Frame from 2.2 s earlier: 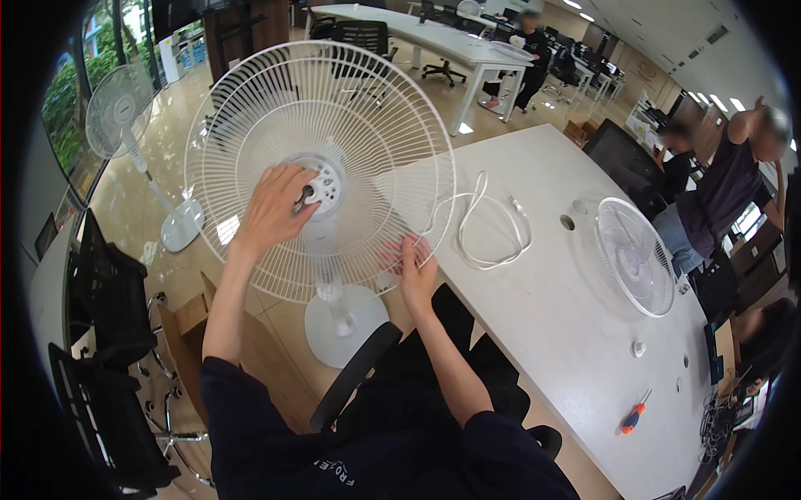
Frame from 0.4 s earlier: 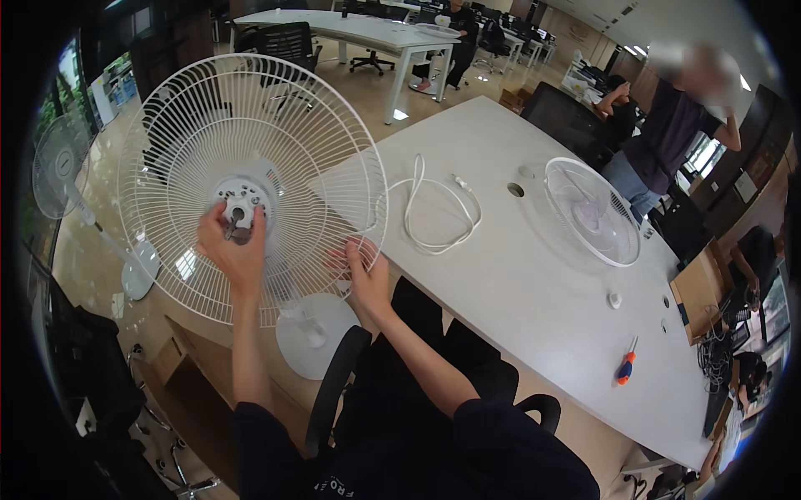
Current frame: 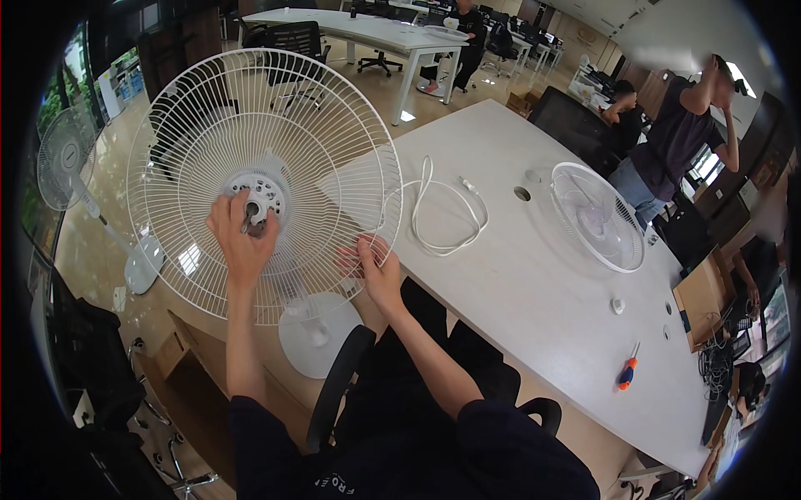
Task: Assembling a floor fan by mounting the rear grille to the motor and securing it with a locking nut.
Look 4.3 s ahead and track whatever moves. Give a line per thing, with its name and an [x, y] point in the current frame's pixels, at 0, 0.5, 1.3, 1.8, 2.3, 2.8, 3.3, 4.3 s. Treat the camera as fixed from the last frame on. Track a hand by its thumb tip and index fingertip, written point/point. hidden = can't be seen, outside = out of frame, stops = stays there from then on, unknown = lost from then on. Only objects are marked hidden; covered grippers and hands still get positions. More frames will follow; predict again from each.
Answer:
left hand: [266, 212]/[243, 190] [263, 199]/[224, 190] [252, 189]/[225, 193] [270, 202]/[243, 191] [277, 207]/[242, 206] [277, 202]/[244, 204] [276, 211]/[245, 204] [180, 286]/[169, 275]
right hand: [361, 243]/[355, 237] [352, 242]/[343, 234] [350, 240]/[341, 235] [362, 245]/[356, 243] [369, 241]/[364, 237] [369, 241]/[364, 238] [370, 239]/[365, 237] [374, 217]/[366, 225]

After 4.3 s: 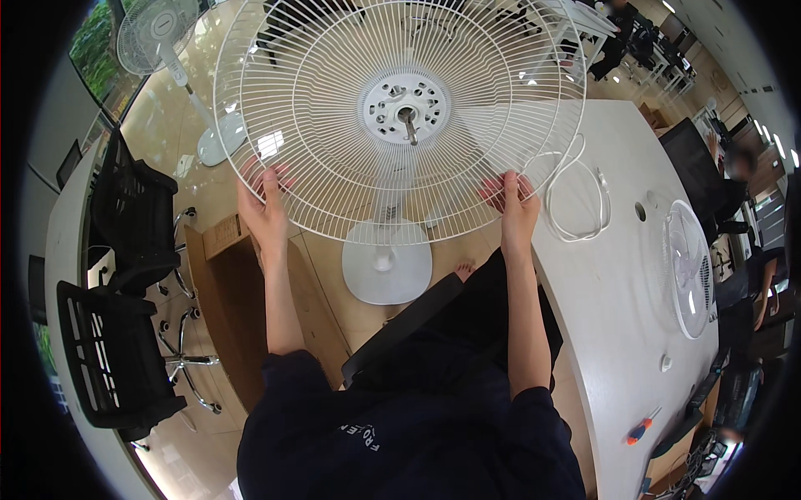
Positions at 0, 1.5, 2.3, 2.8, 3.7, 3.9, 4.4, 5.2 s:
white fan head with rear wire grille: [404, 109] [354, 109] [404, 110] stops
clear plastic fan blade: [683, 267] [683, 267] [677, 269] [702, 256] [584, 333] [475, 247] [412, 157] [414, 125]
left hand: [267, 172]/[257, 156] [260, 182]/[258, 169] [514, 328]/[520, 312] [522, 349]/[536, 336] [457, 343]/[471, 329] [374, 304]/[386, 296] [331, 236]/[342, 226] [337, 198]/[326, 198]
right hand: [512, 173]/[498, 177] [490, 261]/[493, 243] [659, 289]/[677, 295] [681, 288]/[696, 291] [587, 396]/[558, 353] [550, 331]/[517, 293] [498, 219]/[486, 205] [485, 182]/[480, 175]

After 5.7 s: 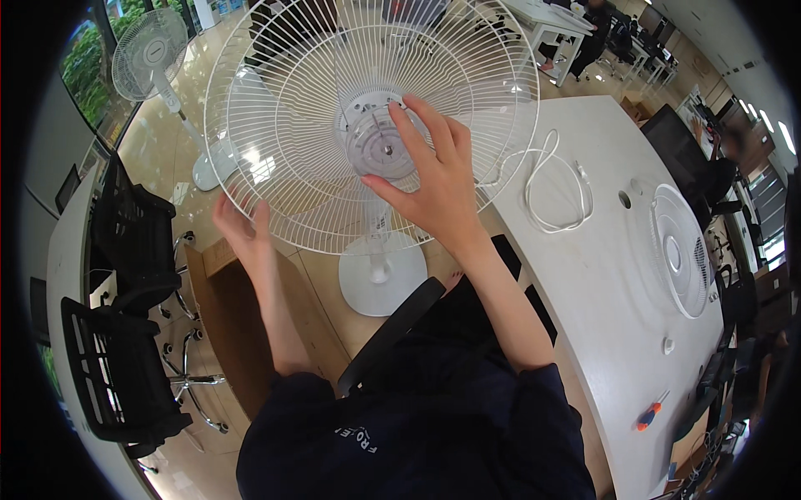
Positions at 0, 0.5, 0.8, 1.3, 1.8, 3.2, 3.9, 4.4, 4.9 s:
white fan head with rear wire grille: [373, 122] [382, 117] [368, 120] [354, 118] [370, 123] [381, 121] stops
clear plastic fan blade: [384, 144] [391, 136] [402, 139] stops
white plastic cap nut: [668, 344] [668, 344] [668, 344] hidden hidden [411, 140] stops
left hand: [252, 203]/[227, 194] [276, 198]/[266, 179] [265, 207]/[249, 189] [264, 209]/[256, 196] [285, 224]/[275, 210] [332, 247]/[314, 223] [329, 245]/[311, 220] unknown
right hand: [380, 180]/[401, 109] [373, 159]/[417, 102] [417, 196]/[465, 132] [668, 333]/[680, 339] [653, 329]/[658, 337] [426, 157]/[435, 135] [423, 160]/[435, 131] [431, 166]/[442, 139] [428, 160]/[451, 138]

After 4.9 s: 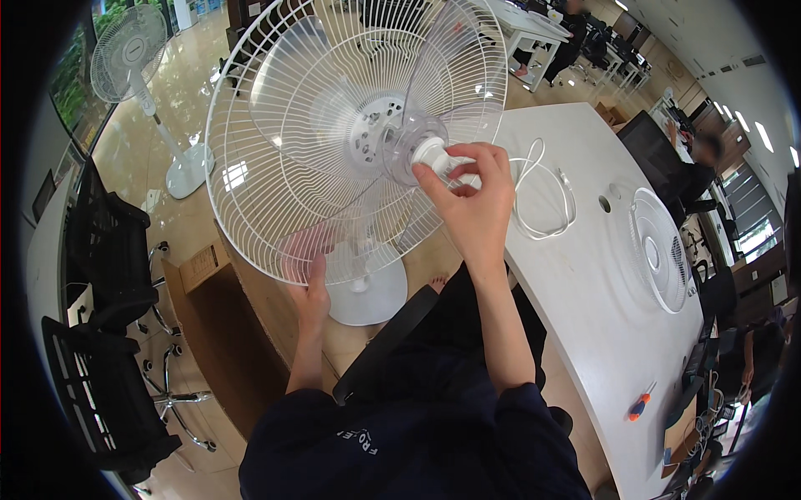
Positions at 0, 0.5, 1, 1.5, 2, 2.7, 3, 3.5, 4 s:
right hand: [428, 171]/[452, 149] [429, 171]/[441, 146] [428, 175]/[448, 141] [440, 174]/[460, 141] [435, 181]/[451, 144] [431, 180]/[457, 135] [427, 178]/[457, 133] [433, 183]/[460, 141] [482, 224]/[490, 177]

